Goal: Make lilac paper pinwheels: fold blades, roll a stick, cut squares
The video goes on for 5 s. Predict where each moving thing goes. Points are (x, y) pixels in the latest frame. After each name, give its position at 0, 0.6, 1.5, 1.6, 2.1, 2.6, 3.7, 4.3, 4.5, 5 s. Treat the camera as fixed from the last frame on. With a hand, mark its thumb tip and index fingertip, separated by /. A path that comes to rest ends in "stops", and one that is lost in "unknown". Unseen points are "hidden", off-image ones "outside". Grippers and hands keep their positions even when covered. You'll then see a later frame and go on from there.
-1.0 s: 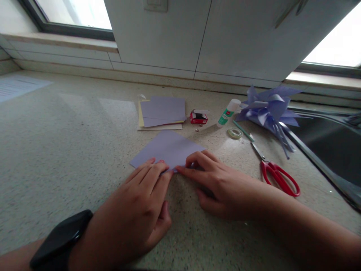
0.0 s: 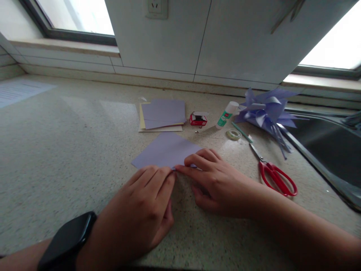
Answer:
lilac paper sheet (pinwheel stick): (168, 151) (167, 152) (167, 150) (167, 149) (167, 147) (169, 169) (181, 202) (178, 198) (178, 197) (179, 189)
left hand: (169, 199)/(178, 177) (168, 202)/(177, 183) (170, 198)/(176, 180) (170, 197)/(177, 179) (171, 196)/(176, 171) (176, 228)/(180, 196) outside/(188, 238) (174, 270)/(189, 228) (172, 268)/(187, 226) (174, 256)/(184, 217)
right hand: (194, 189)/(175, 170) (194, 189)/(177, 171) (194, 186)/(176, 164) (194, 187)/(176, 162) (189, 187)/(177, 155) (194, 233)/(180, 189) outside/(195, 241) (202, 266)/(191, 226) (203, 270)/(189, 225) (197, 265)/(185, 215)

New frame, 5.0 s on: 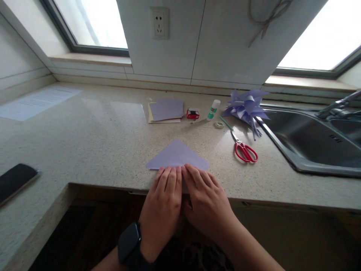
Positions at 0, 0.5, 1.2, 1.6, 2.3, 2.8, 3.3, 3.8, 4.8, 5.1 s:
lilac paper sheet (pinwheel stick): (178, 156) (178, 154) (178, 150) (180, 155) (181, 155) (185, 160) (186, 160) (184, 167) (183, 176) (183, 180)
left hand: (175, 191)/(181, 170) (175, 190)/(181, 166) (176, 190)/(180, 163) (176, 197)/(181, 170) (177, 196)/(184, 168) (181, 192)/(188, 174) (174, 194)/(180, 170) (176, 193)/(180, 180) (168, 198)/(179, 186) (170, 199)/(178, 191)
right hand: (188, 195)/(181, 169) (187, 195)/(182, 165) (184, 195)/(180, 159) (184, 202)/(181, 169) (185, 201)/(185, 165) (191, 195)/(186, 171) (191, 198)/(188, 171) (190, 194)/(187, 180) (197, 198)/(190, 190) (200, 201)/(193, 198)

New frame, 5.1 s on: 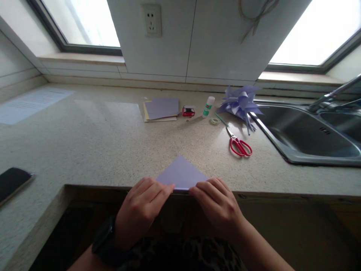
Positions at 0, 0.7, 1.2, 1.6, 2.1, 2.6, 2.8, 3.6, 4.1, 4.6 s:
left hand: (168, 195)/(175, 187) (167, 196)/(174, 186) (165, 195)/(174, 187) (166, 195)/(175, 186) (165, 193)/(173, 186) (165, 196)/(174, 187) (165, 194)/(175, 185) (178, 197)/(177, 176) (183, 198)/(179, 173) (179, 196)/(181, 175)
right hand: (197, 195)/(190, 193) (197, 192)/(191, 189) (200, 194)/(191, 188) (198, 194)/(191, 188) (200, 195)/(191, 187) (196, 192)/(191, 189) (196, 190)/(191, 186) (193, 190)/(190, 175) (191, 196)/(191, 169) (197, 196)/(190, 176)

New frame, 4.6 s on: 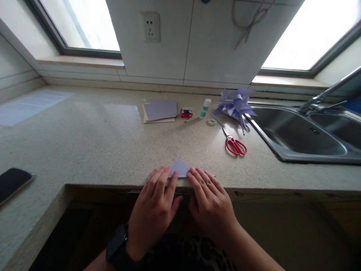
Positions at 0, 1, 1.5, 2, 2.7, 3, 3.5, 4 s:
left hand: (178, 194)/(179, 173) (174, 190)/(181, 176) (172, 189)/(180, 177) (174, 187)/(180, 163) (172, 194)/(180, 176) (172, 191)/(180, 172) (176, 189)/(180, 161) (173, 188)/(178, 171)
right hand: (195, 193)/(188, 174) (192, 189)/(187, 178) (188, 188)/(187, 175) (184, 189)/(188, 161) (190, 188)/(185, 173) (188, 187)/(185, 171) (186, 189)/(185, 160) (190, 191)/(184, 175)

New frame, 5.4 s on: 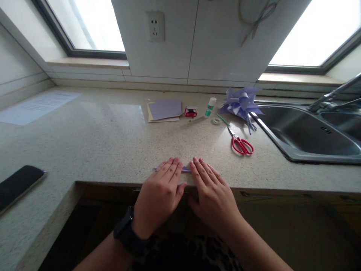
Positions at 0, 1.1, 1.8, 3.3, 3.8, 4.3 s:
lilac paper sheet (pinwheel stick): (186, 170) (184, 172) (191, 177) (186, 115) (194, 115) (190, 113)
clear tape roll: (215, 121) (215, 121) (215, 121) (213, 115) (198, 122) (194, 117)
left hand: (184, 183)/(184, 164) (187, 186)/(185, 163) (189, 182)/(191, 181) (190, 116)/(190, 121) (195, 120)/(196, 124) (192, 118)/(193, 121)
right hand: (193, 189)/(190, 163) (192, 186)/(187, 173) (198, 180)/(194, 180) (212, 118)/(210, 120) (201, 120)/(198, 124) (199, 128)/(202, 128)

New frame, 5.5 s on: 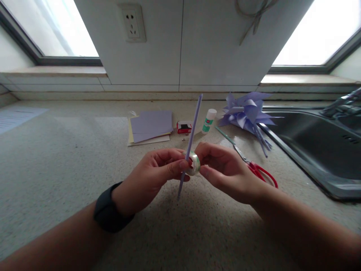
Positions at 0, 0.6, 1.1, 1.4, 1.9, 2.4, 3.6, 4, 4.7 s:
lilac paper sheet (pinwheel stick): (190, 148) (190, 155) (192, 157) (191, 159) (186, 145) (196, 154) (195, 155) (192, 154) (185, 153)
clear tape roll: (193, 164) (193, 168) (192, 172) (193, 173) (198, 159) (202, 166) (200, 165) (196, 169) (193, 162)
left hand: (191, 162)/(194, 166) (191, 163)/(193, 170) (193, 168)/(194, 172) (192, 168)/(194, 172) (186, 161)/(187, 165) (191, 171)/(191, 178) (192, 170)/(193, 177) (190, 168)/(191, 173) (188, 160)/(192, 163)
right hand: (197, 169)/(196, 168) (199, 168)/(195, 162) (203, 173)/(198, 171) (200, 178)/(191, 170) (199, 166)/(205, 159) (198, 172)/(208, 166) (198, 171)/(204, 162) (207, 168)/(203, 165) (212, 164)/(213, 164)

